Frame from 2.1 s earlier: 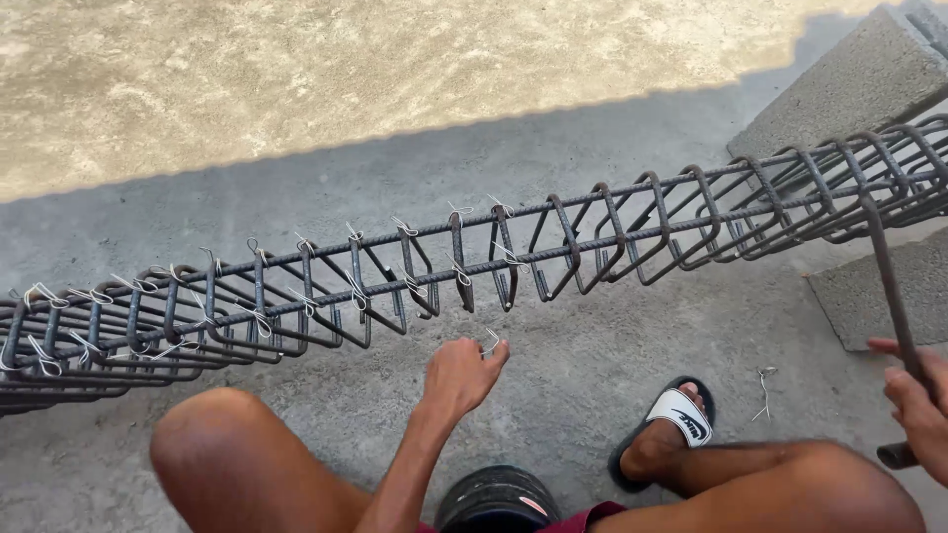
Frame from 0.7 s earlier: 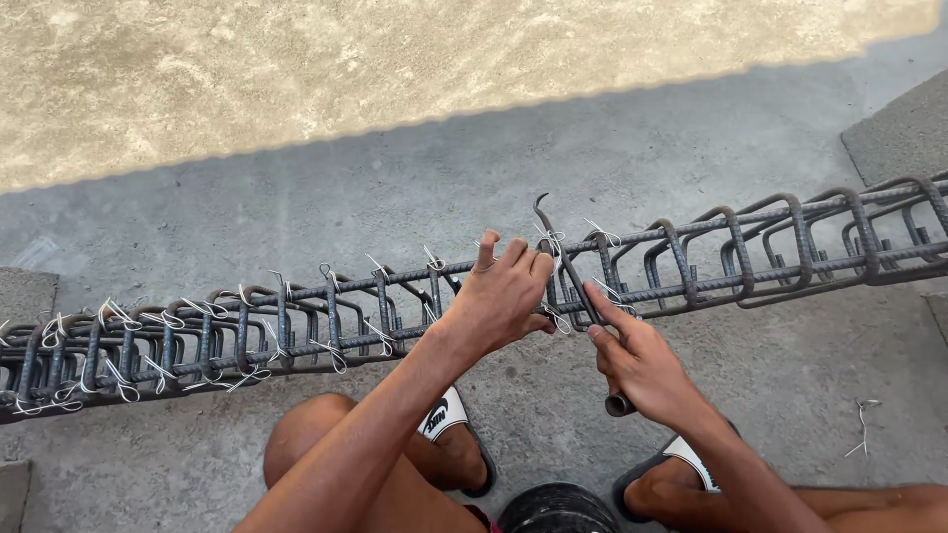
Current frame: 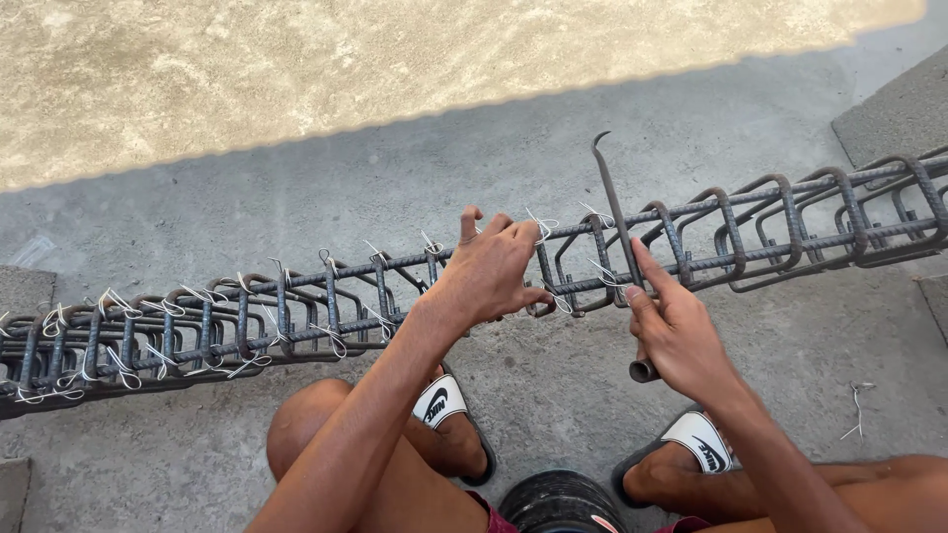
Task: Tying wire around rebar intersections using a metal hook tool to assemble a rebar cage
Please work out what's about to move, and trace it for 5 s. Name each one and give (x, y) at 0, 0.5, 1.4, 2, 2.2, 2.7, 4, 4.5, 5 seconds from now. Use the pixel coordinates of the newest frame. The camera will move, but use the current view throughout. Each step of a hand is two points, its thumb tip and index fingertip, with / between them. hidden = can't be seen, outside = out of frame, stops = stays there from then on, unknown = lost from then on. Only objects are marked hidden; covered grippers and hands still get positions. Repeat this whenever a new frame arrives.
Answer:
metal hook tool with T-handle: (625, 244) (637, 268) (706, 402) (716, 387) (719, 379) (718, 394) (730, 374) (733, 376) (684, 397)
left hand: (548, 299)/(521, 256) (561, 260)/(548, 236) (596, 266)/(579, 266) (580, 267)/(578, 264) (577, 268)/(575, 266) (574, 263)/(575, 272) (596, 288)/(577, 277) (581, 280)/(575, 279) (583, 281)/(576, 275)
right hand: (640, 294)/(630, 245) (650, 300)/(635, 256) (759, 453)/(734, 467) (757, 418)/(746, 449) (756, 408)/(748, 433) (758, 421)/(747, 452) (762, 410)/(755, 382) (765, 422)/(767, 372) outside/(712, 405)

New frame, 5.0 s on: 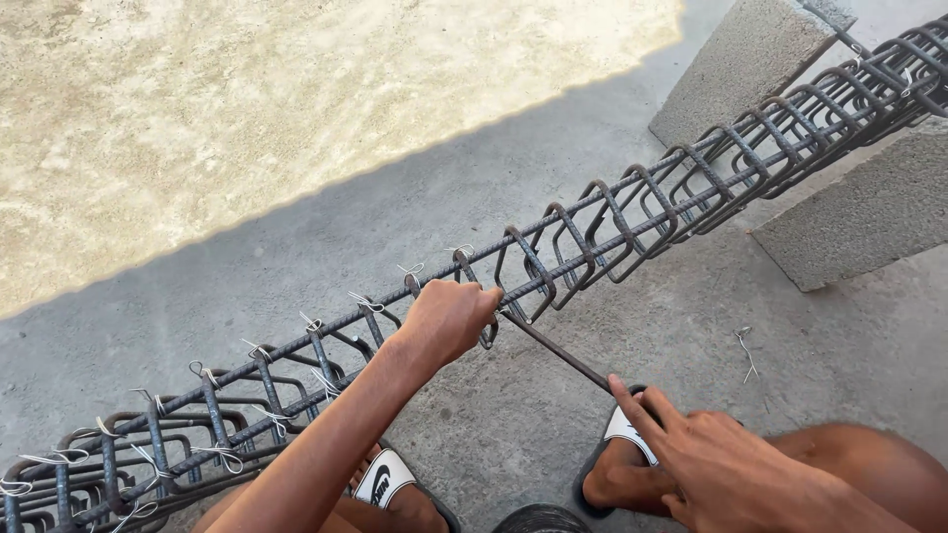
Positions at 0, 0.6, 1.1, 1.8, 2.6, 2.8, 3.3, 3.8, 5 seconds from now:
metal hook tool with T-handle: (600, 381) (634, 446) (649, 329) (541, 266) (553, 300) (554, 302) (536, 366) (534, 357) (543, 323)
left hand: (484, 311)/(476, 308) (473, 300)/(468, 305) (378, 264)/(372, 273) (398, 286)/(414, 273) (404, 269)/(408, 278) (401, 270)/(408, 276) (408, 283)/(415, 279) (419, 278)/(420, 280) (412, 254)/(391, 263)
right hand: (674, 488)/(622, 378) (669, 509)/(621, 427) (712, 410)/(669, 311) (594, 328)/(556, 267) (633, 266)/(571, 295) (634, 272)/(571, 303) (613, 397)/(557, 387) (559, 375)/(571, 409) (567, 352)/(593, 388)

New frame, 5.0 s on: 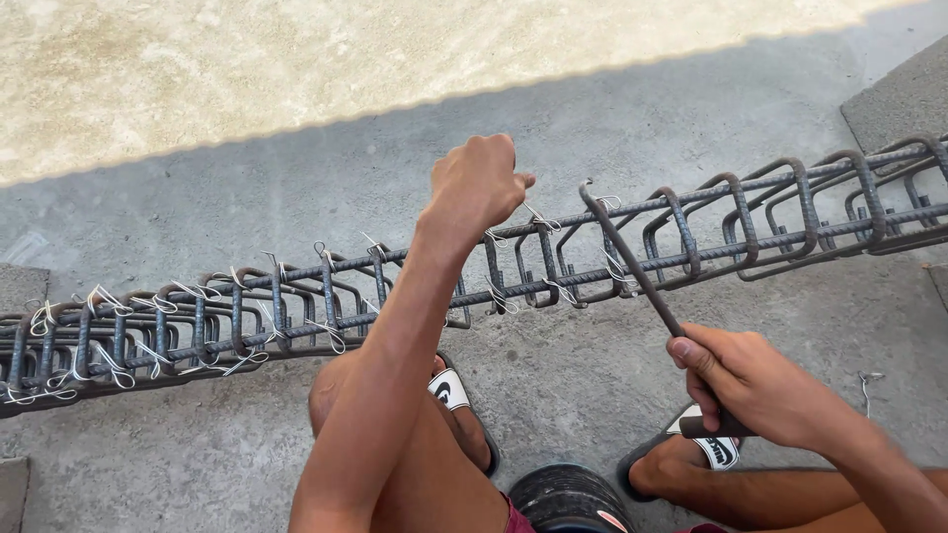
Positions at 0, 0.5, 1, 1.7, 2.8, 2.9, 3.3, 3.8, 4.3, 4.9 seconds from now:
metal hook tool with T-handle: (658, 303) (726, 271) (764, 267) (762, 243) (711, 261) (728, 241) (758, 230) (757, 235) (820, 244) (799, 251)
left hand: (535, 184)/(509, 187) (556, 285)/(527, 284) (518, 278)/(519, 283) (535, 208)/(506, 218) (604, 291)/(636, 247) (611, 290)/(637, 247) (667, 294)/(632, 254) (664, 292)/(642, 293) (666, 293)/(637, 287) (670, 290)/(632, 290)
right hand: (676, 344)/(692, 391) (738, 312)/(737, 340) (760, 305)/(767, 336) (750, 279)/(753, 268) (690, 294)/(677, 252) (701, 287)/(689, 244) (725, 275)/(721, 227) (729, 279)/(721, 234) (779, 281)/(778, 234) (765, 278)/(757, 237)

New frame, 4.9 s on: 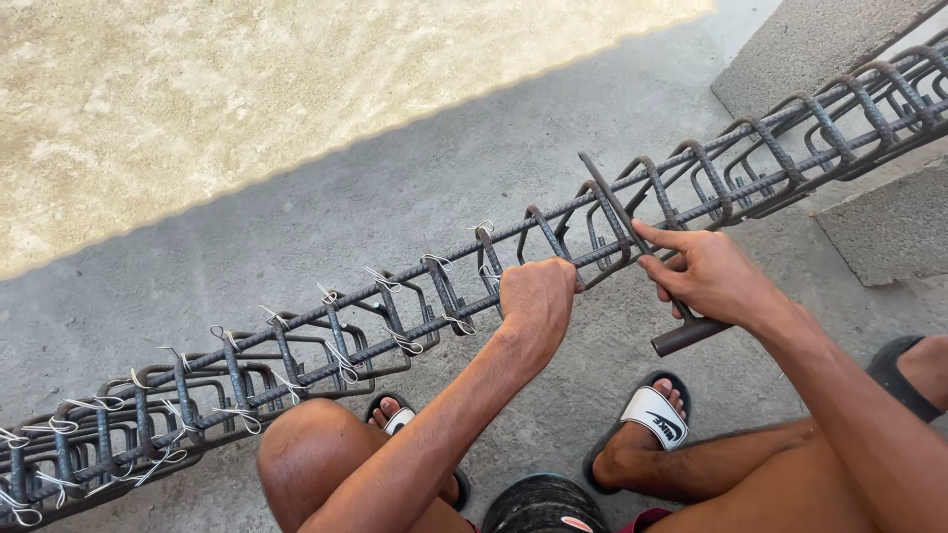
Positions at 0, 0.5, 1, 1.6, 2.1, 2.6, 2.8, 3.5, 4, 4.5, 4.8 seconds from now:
metal hook tool with T-handle: (641, 244) (655, 227) (678, 215) (640, 218) (623, 207) (606, 208) stops
short piece of silver tie wire: hidden hidden hidden hidden hidden (506, 234) (555, 252) (552, 276) (547, 260) (554, 289) (553, 296)
left hand: (577, 290)/(543, 298) (580, 291)/(543, 296) (464, 208)/(430, 189) (383, 221)/(368, 242) (424, 224)/(448, 218) (512, 238)/(533, 228) (535, 250)/(554, 236) (545, 261)/(541, 267) (530, 248)/(549, 243) (541, 285)/(554, 294) (539, 292)/(544, 298)
right hand: (647, 264)/(636, 227) (654, 253)/(643, 217) (684, 250)/(681, 201) (644, 251)/(638, 200) (645, 233)/(630, 203) (600, 217)/(577, 214) (580, 228)/(562, 272) (565, 272)/(605, 303) (564, 264)/(567, 279) (570, 288)/(577, 294) (570, 291)/(578, 300)

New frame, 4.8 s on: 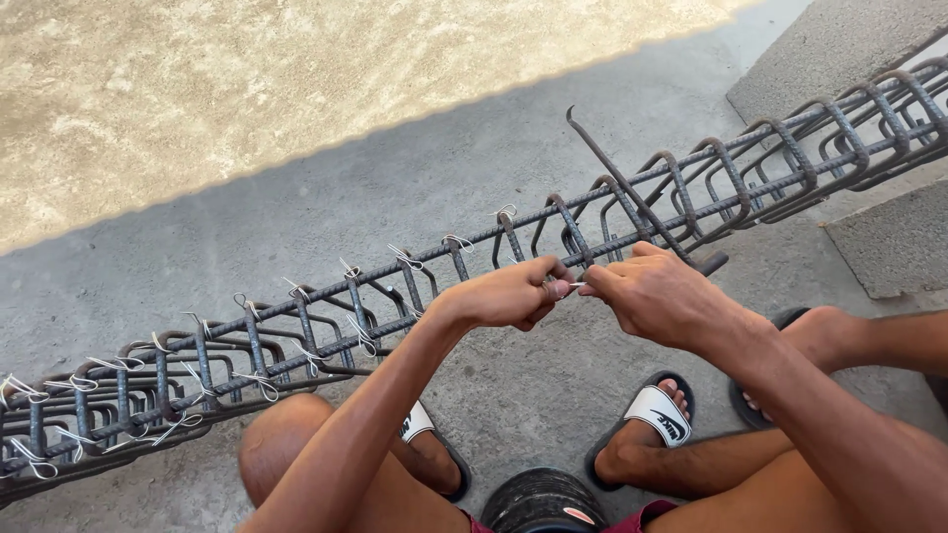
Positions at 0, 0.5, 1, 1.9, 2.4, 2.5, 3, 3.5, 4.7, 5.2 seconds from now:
short piece of silver tie wire: (575, 284) (604, 192) (565, 240) (589, 207) (585, 213) (584, 209) (581, 207) (567, 207) (573, 211) (569, 227)
left hand: (561, 279)/(564, 287) (592, 214)/(603, 208) (542, 177)/(585, 221) (577, 178)/(609, 182) (590, 194)/(627, 219) (591, 190)/(625, 214) (574, 180)/(587, 227) (528, 174)/(558, 201) (542, 187)/(564, 221) (535, 187)/(547, 221)
right hand: (591, 280)/(598, 290) (629, 222)/(624, 223) (573, 252)/(559, 246) (605, 220)/(613, 249) (593, 215)/(614, 266) (588, 210)/(611, 264) (603, 216)/(622, 263) (603, 229)/(613, 260) (607, 228)/(623, 263) (608, 261)/(638, 308)

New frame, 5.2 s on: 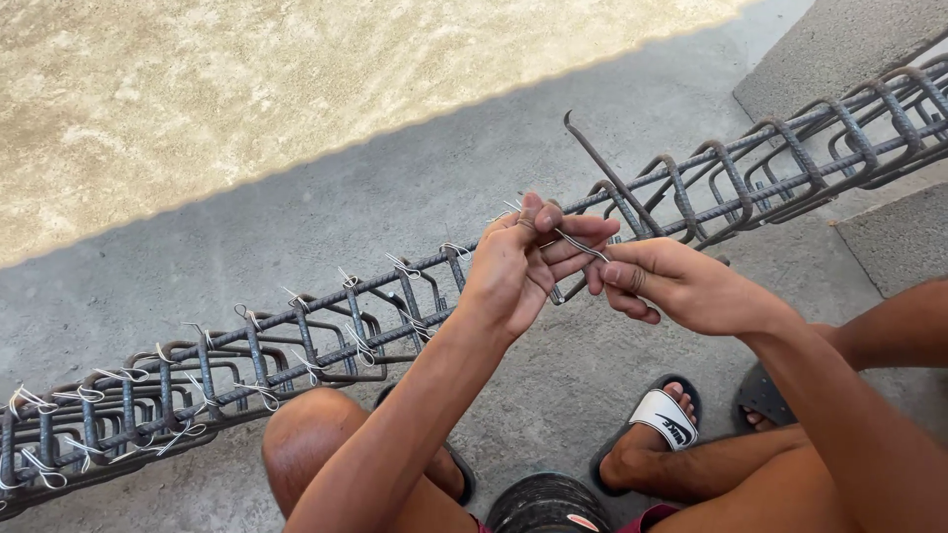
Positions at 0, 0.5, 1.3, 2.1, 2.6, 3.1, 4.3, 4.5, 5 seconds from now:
metal hook tool with T-handle: (634, 203) (634, 203) (634, 203) (634, 203) (634, 203) (621, 201) (601, 409) (567, 406) (545, 421)
short piece of silver tie wire: (560, 232) (570, 230) (578, 219) (586, 200) (558, 196) (500, 190) hidden hidden hidden
left hand: (526, 192)/(538, 227) (558, 197)/(591, 225) (585, 198)/(624, 208) (591, 175)/(630, 193) (546, 166)/(582, 192) (467, 141)/(497, 164) (451, 301)/(427, 291) (426, 315)/(409, 300) (398, 306)/(375, 292)
right hand: (600, 267)/(631, 314) (597, 256)/(610, 286) (588, 232)/(589, 257) (594, 215)/(595, 244) (591, 214)/(611, 261) (588, 242)/(612, 230) (676, 453)/(627, 411) (640, 443)/(596, 413) (612, 451)/(569, 421)

